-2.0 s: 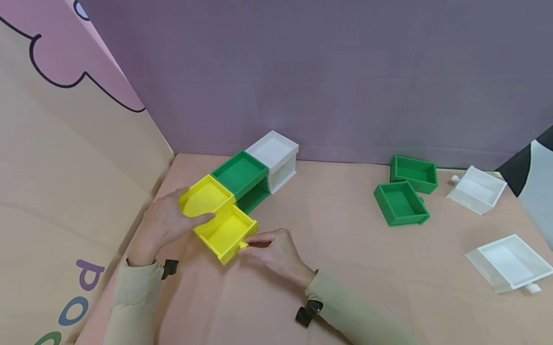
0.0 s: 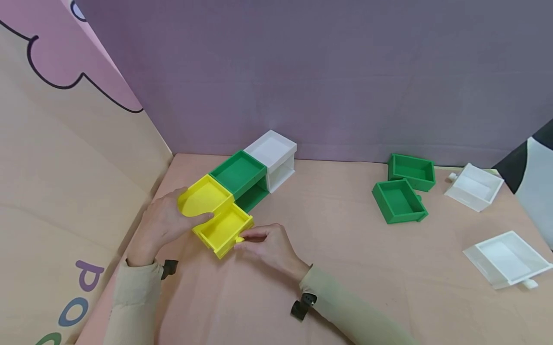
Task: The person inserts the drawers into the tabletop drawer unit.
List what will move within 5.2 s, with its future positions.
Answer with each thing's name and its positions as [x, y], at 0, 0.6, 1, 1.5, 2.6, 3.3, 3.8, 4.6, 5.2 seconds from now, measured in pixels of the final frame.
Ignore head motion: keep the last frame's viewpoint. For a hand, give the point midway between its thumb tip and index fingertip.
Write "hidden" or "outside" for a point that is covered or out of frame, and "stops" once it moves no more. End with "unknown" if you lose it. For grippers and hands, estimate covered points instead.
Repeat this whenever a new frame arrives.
yellow drawer: [225, 231] [223, 229] [222, 228] [221, 227] [219, 225] [218, 221] [218, 221] [225, 220] [225, 220]
left hand: [212, 201] [213, 203] [213, 203] [214, 203] [213, 202] [213, 201] [213, 201] [241, 174] [246, 174]
right hand: [248, 238] [245, 237] [245, 234] [244, 232] [238, 227] [233, 222] [233, 222] [252, 221] [300, 210]

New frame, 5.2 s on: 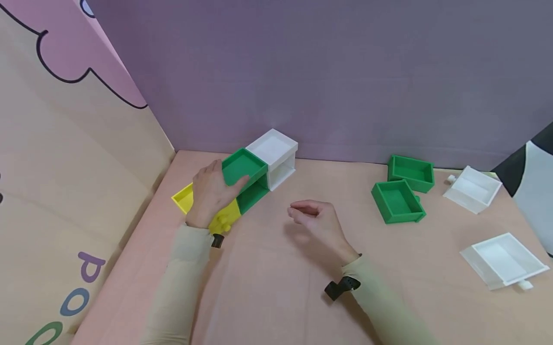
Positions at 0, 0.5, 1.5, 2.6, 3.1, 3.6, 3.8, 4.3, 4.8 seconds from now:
right hand: [300, 208] [340, 204] [423, 194] [424, 203] [416, 206] stops

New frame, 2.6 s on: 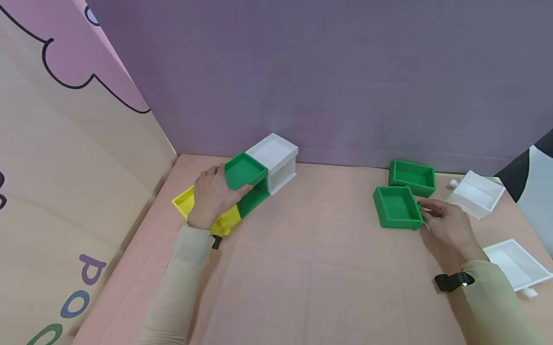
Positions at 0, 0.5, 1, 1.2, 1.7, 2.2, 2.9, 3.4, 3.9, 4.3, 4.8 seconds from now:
green drawer: [398, 208] [392, 208] [392, 209] [392, 210] [393, 209] [391, 204] [383, 201] [369, 204] [353, 208] [338, 211] [321, 215]
right hand: [426, 207] [417, 210] [416, 212] [416, 213] [417, 212] [416, 209] [408, 208] [393, 211] [378, 215] [364, 219] [348, 222]

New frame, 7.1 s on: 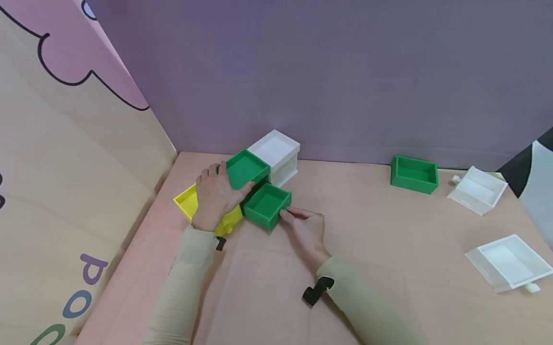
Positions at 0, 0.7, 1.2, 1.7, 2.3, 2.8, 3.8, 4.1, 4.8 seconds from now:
green drawer: [267, 205] [264, 204] [263, 203] [262, 201] [261, 201] [260, 200] [258, 198] stops
right hand: [294, 209] [287, 207] [283, 208] [280, 208] [280, 208] [279, 208] [274, 203] [273, 201] [270, 200]

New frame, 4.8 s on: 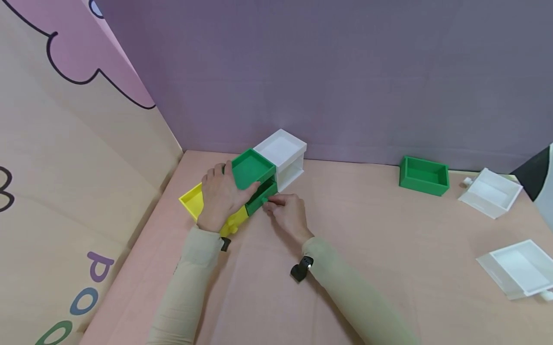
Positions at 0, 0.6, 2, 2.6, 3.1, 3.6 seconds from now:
right hand: [276, 200] [279, 200] [359, 187] [403, 175] [410, 178] unknown

